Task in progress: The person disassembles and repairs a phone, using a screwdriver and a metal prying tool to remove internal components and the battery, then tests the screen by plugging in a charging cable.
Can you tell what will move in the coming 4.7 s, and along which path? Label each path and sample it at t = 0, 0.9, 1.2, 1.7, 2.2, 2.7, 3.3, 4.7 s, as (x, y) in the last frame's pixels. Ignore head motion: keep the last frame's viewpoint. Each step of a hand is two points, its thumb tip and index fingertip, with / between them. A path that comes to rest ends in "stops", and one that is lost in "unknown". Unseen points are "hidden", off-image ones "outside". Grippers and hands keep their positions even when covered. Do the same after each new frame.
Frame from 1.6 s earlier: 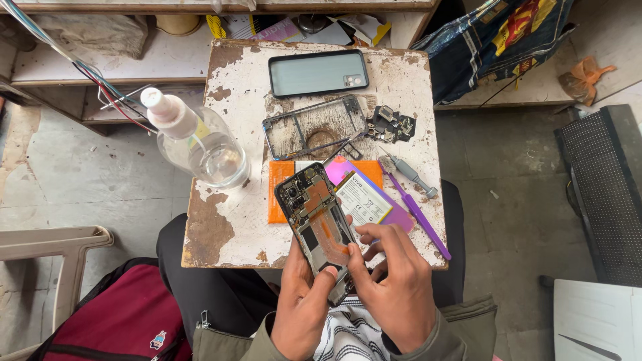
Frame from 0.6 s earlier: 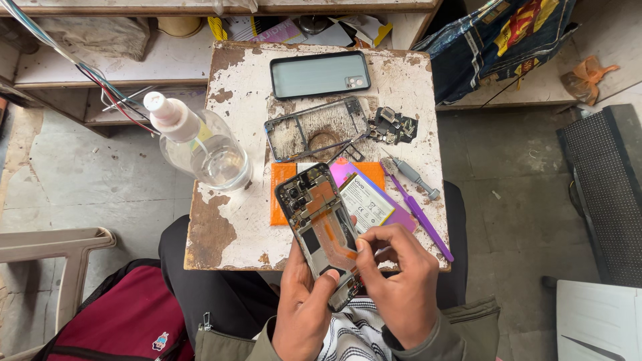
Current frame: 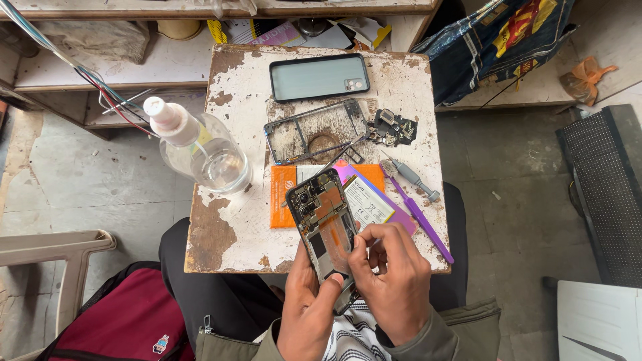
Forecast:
opened phone body with exposed circuits: (327, 237) (327, 238) (327, 237) (327, 234) (321, 240) (320, 239) (333, 240) (339, 256)
left hand: (339, 278)/(326, 225) (331, 279)/(331, 221) (323, 276)/(330, 223) (322, 272)/(328, 222) (336, 259)/(327, 223) (333, 259)/(324, 225) (328, 265)/(329, 223) (329, 250)/(334, 226)
right hand: (355, 240)/(366, 236) (367, 236)/(363, 234) (368, 235)/(364, 233) (373, 236)/(365, 233) (364, 247)/(362, 245) (339, 259)/(355, 242) (362, 238)/(366, 240) (354, 243)/(348, 227)

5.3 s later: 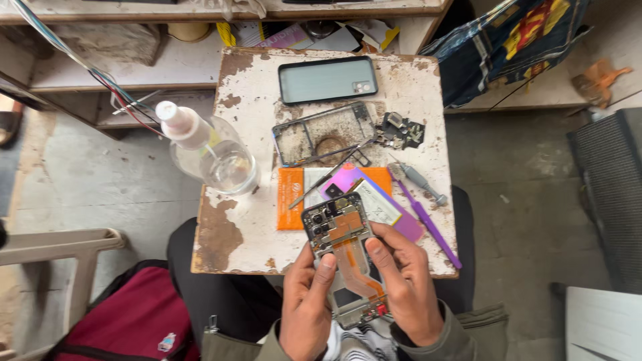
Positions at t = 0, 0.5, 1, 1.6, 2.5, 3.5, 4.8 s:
opened phone body with exposed circuits: (346, 259) (339, 258) (338, 254) (342, 262) (347, 264) (340, 272) (328, 268)
white Vivo battery: (374, 205) (374, 205) (374, 205) (374, 205) (374, 205) (374, 205) (360, 211)
left hand: (330, 257)/(341, 231) (321, 253)/(334, 229) (324, 257)/(332, 223) (307, 251)/(335, 231) (320, 256)/(341, 232) (319, 280)/(330, 246) (318, 282)/(322, 246)
right hand: (371, 241)/(353, 227) (363, 240)/(347, 223) (363, 237)/(347, 219) (368, 242)/(347, 225) (375, 246)/(353, 226) (370, 249)/(347, 231) (351, 235)/(380, 192)

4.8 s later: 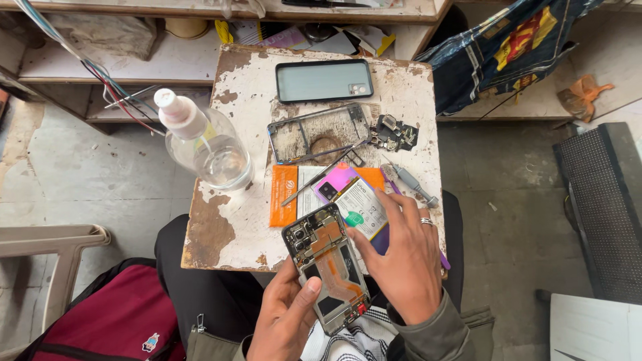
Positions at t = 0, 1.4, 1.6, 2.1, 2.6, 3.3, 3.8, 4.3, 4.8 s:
opened phone body with exposed circuits: (327, 267) (318, 255) (310, 247) (314, 250) (294, 240) (311, 243) (312, 242) (317, 241) (331, 246)
white Vivo battery: (361, 209) (358, 219) (365, 220) (396, 210) (368, 228) (373, 216) (324, 258) (332, 251) (343, 256)
left hand: (317, 280)/(322, 245) (295, 260)/(307, 229) (285, 256)/(296, 219) (277, 246)/(298, 221) (271, 248)/(284, 217) (284, 255)/(291, 220) (306, 259)/(302, 230) (312, 265)/(311, 234) (318, 271)/(322, 240)
right hand: (350, 234)/(380, 192) (350, 242)/(376, 196) (357, 244)/(381, 200) (400, 241)/(403, 198) (360, 253)/(385, 207) (368, 238)/(389, 195) (329, 289)/(340, 247) (334, 284)/(345, 247) (343, 286)/(360, 236)

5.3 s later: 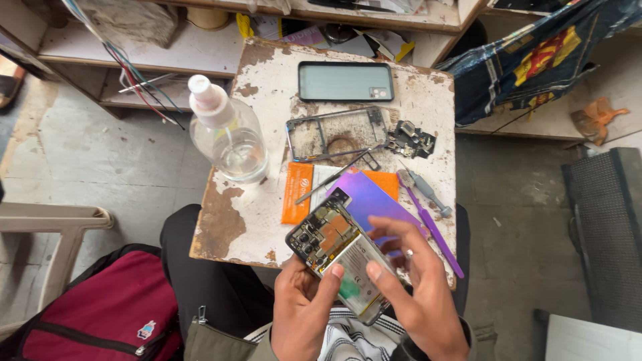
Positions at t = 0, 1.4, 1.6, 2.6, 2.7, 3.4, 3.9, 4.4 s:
opened phone body with exposed circuits: (341, 260) (353, 256) (354, 255) (293, 256) (285, 256) (284, 249) stops
white Vivo battery: (353, 274) (364, 270) (366, 268) (308, 262) (299, 262) (296, 256) stops
purple gradient phone back cover: (374, 208) (374, 208) (374, 208) (376, 193) (371, 192) (373, 220) (371, 190) (386, 78)
thin metal prying tool: (336, 174) (336, 174) (336, 174) (336, 174) (336, 174) (332, 186) (324, 191) (369, 45)
orange and white packet: (339, 197) (339, 197) (339, 197) (339, 197) (339, 197) (330, 218) (332, 218) (335, 221)
left hand: (338, 269)/(339, 244) (347, 276)/(336, 230) (351, 277)/(333, 226) (290, 268)/(264, 235) (283, 267)/(258, 236) (291, 266)/(263, 235) (293, 262)/(265, 232) (293, 261)/(257, 231)
right hand: (372, 267)/(373, 228) (379, 254)/(369, 233) (380, 252)/(372, 231) (339, 234)/(371, 161) (335, 229)/(364, 160) (346, 236)/(354, 179) (349, 216)/(322, 174) (363, 103)/(341, 68)

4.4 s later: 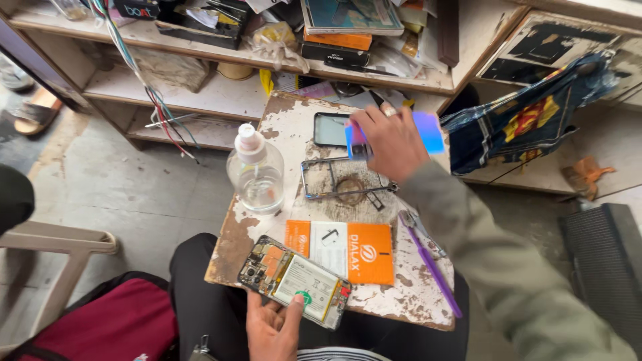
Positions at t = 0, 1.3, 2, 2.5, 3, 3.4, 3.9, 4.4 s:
opened phone body with exposed circuits: (295, 282) (338, 260) stops
white Vivo battery: (307, 288) (349, 259) stops
purple gradient phone back cover: (394, 136) (432, 259) (354, 133) (348, 145) stops
thin metal prying tool: (379, 108) (360, 131) stops
hollow phone mid-frame: (347, 178) (347, 178) (347, 178) (352, 180) (336, 255) (337, 289) (262, 288) (251, 305)
left hand: (300, 297)/(268, 265) (319, 287)/(343, 300) (283, 313)/(303, 313) (254, 313)/(275, 308) (245, 313)/(255, 286) (298, 298)/(296, 279) (217, 298)/(215, 274) (202, 308)/(205, 288)
right hand: (372, 154)/(354, 124) (400, 276)/(416, 224) (321, 162)/(322, 122) (355, 207)/(355, 196) (345, 285)/(348, 278) (361, 307)/(364, 289) (419, 202)/(427, 177) (426, 192)/(429, 181)

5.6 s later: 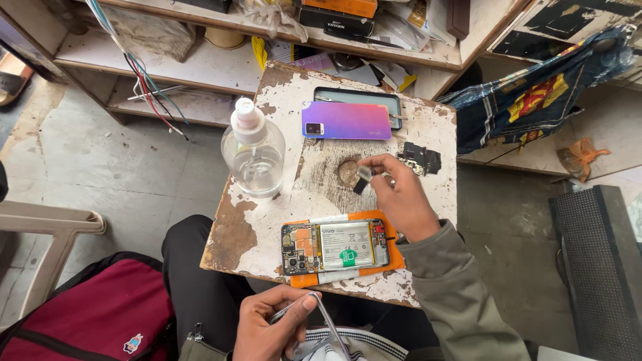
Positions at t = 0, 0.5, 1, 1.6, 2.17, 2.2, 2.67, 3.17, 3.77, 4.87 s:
hollow phone mid-frame: (319, 327) (312, 327) (308, 322) (312, 324) (314, 322) (314, 322) (300, 316) (298, 309) (274, 289) (209, 263)
small black speaker module: (363, 178) (347, 195) (356, 186) (371, 171) (381, 171) (381, 171) (413, 205) (459, 257) (412, 250) (420, 248)
left hand: (312, 299)/(317, 302) (297, 297)/(303, 300) (279, 281)/(288, 289) (287, 285)/(296, 296) (290, 283)/(298, 292) (290, 283)/(297, 292) (284, 305)/(288, 305) (277, 295)/(281, 292) (216, 261)/(219, 247) (171, 274)/(146, 256)
right hand: (374, 177)/(361, 165) (361, 170)/(359, 162) (347, 195)/(347, 175) (355, 180)/(365, 169) (363, 172)/(364, 165) (363, 173)/(364, 166) (420, 209)/(412, 203) (476, 251)/(459, 237) (417, 240)/(406, 229) (423, 255)/(430, 233)

